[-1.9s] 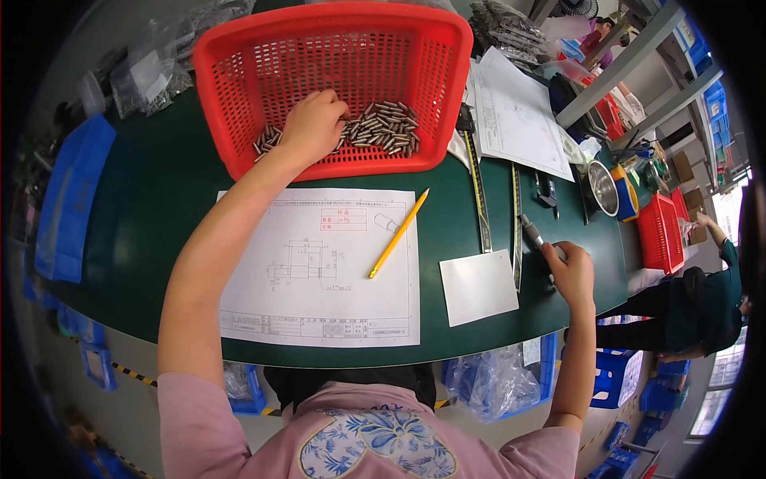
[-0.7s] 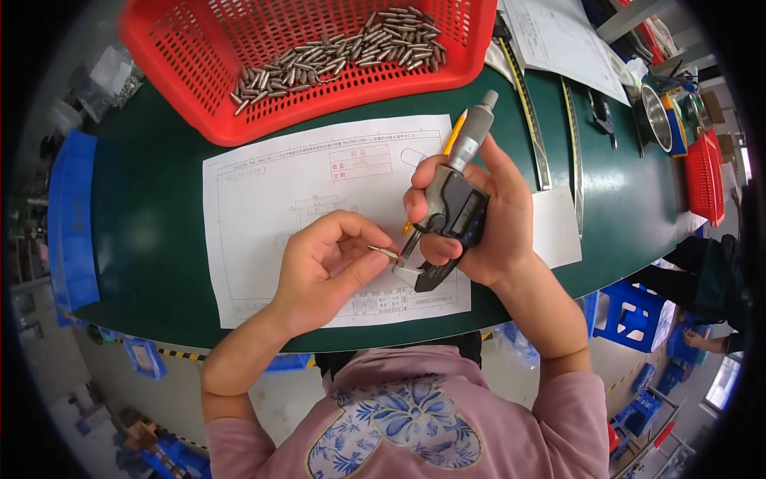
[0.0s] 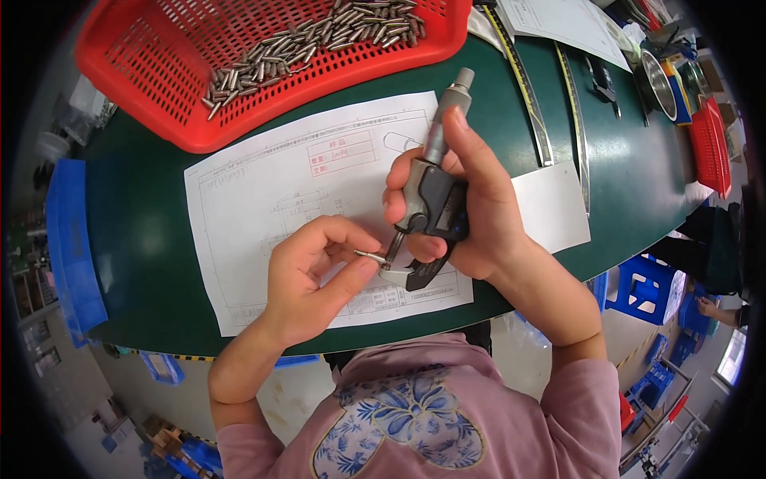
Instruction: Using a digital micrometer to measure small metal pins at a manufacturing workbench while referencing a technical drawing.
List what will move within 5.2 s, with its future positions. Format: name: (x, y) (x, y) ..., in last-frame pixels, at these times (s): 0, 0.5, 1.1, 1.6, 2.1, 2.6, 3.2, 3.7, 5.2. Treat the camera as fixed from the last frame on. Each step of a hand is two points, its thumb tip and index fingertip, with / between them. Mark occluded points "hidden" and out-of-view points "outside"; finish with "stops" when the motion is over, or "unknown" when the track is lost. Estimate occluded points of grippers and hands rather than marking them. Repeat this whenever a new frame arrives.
small steel pin: (371, 256) (365, 256) (361, 256) (364, 257) (370, 256) (365, 253) (238, 86) hidden hidden
left hand: (371, 267)/(372, 246) (364, 266)/(365, 245) (363, 265)/(362, 246) (368, 270)/(366, 245) (362, 260)/(359, 244) (363, 265)/(362, 238) (246, 91)/(243, 80) (303, 35)/(308, 23) (364, 239)/(355, 218)
right hand: (469, 108)/(394, 181) (467, 113)/(390, 178) (465, 115)/(386, 176) (462, 110)/(387, 182) (463, 117)/(385, 174) (462, 112)/(390, 176) (476, 121)/(394, 169) (476, 117)/(392, 166) (485, 110)/(397, 154)

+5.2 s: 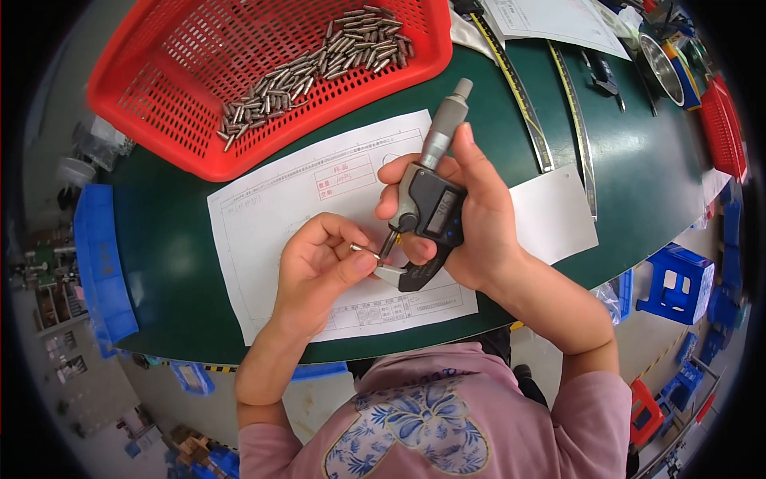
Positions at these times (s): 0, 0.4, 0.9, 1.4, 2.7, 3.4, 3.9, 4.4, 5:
small steel pin: (365, 251) (368, 252) (363, 248) (309, 67) hidden hidden hidden hidden hidden
small steel pin: hidden hidden hidden hidden (370, 264) (369, 262) (366, 254) (291, 67) hidden
left hand: (366, 256)/(358, 237) (368, 265)/(363, 237) (360, 254)/(357, 229) (314, 67)/(307, 60) (372, 275)/(380, 253) (369, 271)/(368, 250) (365, 261)/(362, 237) (291, 69)/(286, 62) (365, 267)/(359, 252)

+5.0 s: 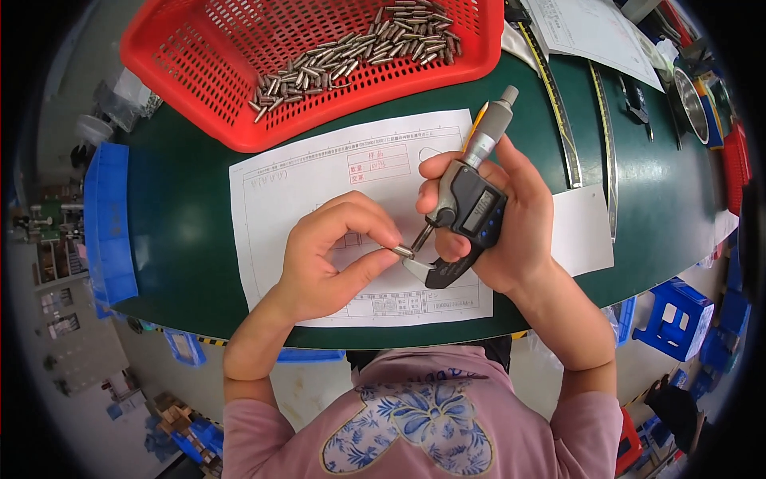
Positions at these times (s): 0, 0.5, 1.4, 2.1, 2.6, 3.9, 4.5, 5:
small steel pin: (402, 251) (406, 258) (396, 257) (349, 160) hidden hidden hidden hidden
left hand: (391, 258)/(389, 242) (391, 259)/(391, 248) (396, 267)/(399, 249) (349, 168)/(346, 152) (324, 57)/(321, 52) (396, 273)/(397, 254) (394, 270)/(392, 252) (390, 263)/(390, 240)

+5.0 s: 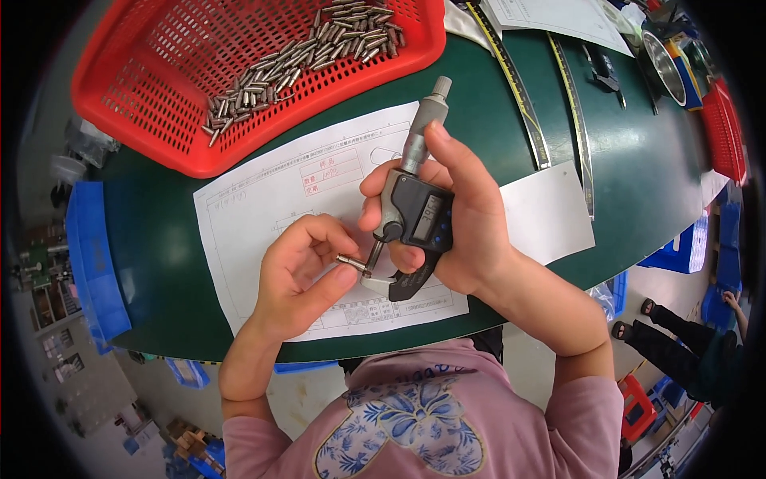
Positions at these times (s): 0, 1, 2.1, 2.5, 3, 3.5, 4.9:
digital micrometer: (416, 212) (433, 199) (415, 222) (417, 209) (392, 199) (375, 181) (414, 184)
small steel pin: hidden (320, 173) (351, 271) (339, 255) (282, 251) (349, 358) (265, 203)
left hand: (351, 273)/(348, 251) (315, 176)/(313, 163) (353, 282)/(347, 257) (343, 265)/(330, 242) (277, 254)/(274, 239) (356, 369)/(335, 334) (265, 200)/(260, 191)
right hand: (444, 120)/(372, 190) (466, 124)/(386, 171) (449, 127)/(368, 199) (455, 119)/(367, 183) (426, 130)/(350, 179) (380, 191)/(337, 160) (468, 97)/(384, 161)

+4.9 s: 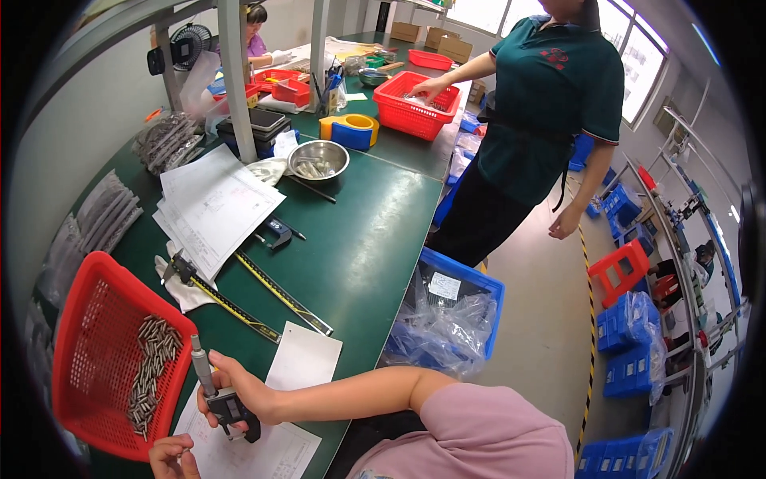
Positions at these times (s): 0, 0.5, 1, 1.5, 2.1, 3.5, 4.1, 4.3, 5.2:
digital micrometer: (224, 406) (229, 409) (231, 417) (245, 411) (239, 431) (242, 437) (240, 442) (247, 436) (248, 437)
small steel pin: (183, 451) (207, 458) (218, 461) (207, 447) (242, 457) (248, 458) (239, 466) (248, 458) (251, 460)
left hand: (182, 451)/(176, 447) (205, 458)/(198, 453) (214, 463)/(209, 454) (211, 452)/(203, 445) (248, 459)/(233, 459) (254, 460)/(238, 460) (243, 467)/(232, 467) (250, 460)/(238, 460) (255, 463)/(240, 461)
right hand: (207, 353)/(207, 405) (208, 355)/(209, 412) (208, 365)/(214, 422) (224, 354)/(228, 413) (241, 451)/(234, 439) (245, 455)/(239, 446) (240, 463)/(234, 452) (243, 456)/(241, 447) (252, 460)/(241, 449)

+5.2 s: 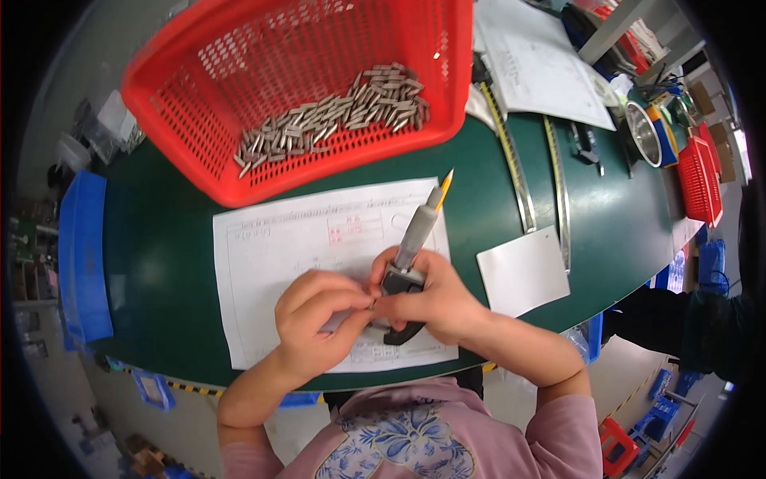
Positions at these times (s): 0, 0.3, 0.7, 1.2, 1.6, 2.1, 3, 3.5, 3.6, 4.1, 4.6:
digital micrometer: (403, 284) (402, 280) (404, 287) (404, 286) (403, 285) (405, 279) (420, 297) (430, 298) (431, 296) (425, 297) (421, 300)
small steel pin: (371, 305) (374, 304) (375, 311) (373, 311) (373, 308) (357, 295) (366, 328) (384, 337) (385, 338) (379, 338) (374, 340)
left hand: (366, 308)/(361, 299) (368, 308)/(363, 300) (370, 314)/(365, 306) (367, 314)/(365, 305) (367, 311)/(363, 302) (352, 302)/(343, 293) (361, 337)/(354, 322) (381, 345)/(377, 330) (381, 346)/(376, 330) (374, 344)/(375, 330) (371, 344)/(371, 330)
right hand: (378, 310)/(376, 287) (384, 305)/(380, 284) (386, 316)/(379, 287) (383, 316)/(380, 287) (380, 313)/(378, 284) (402, 287)/(385, 275) (460, 207)/(396, 285) (483, 209)/(403, 288) (475, 211)/(403, 285) (462, 212)/(390, 287) (455, 215)/(384, 287)

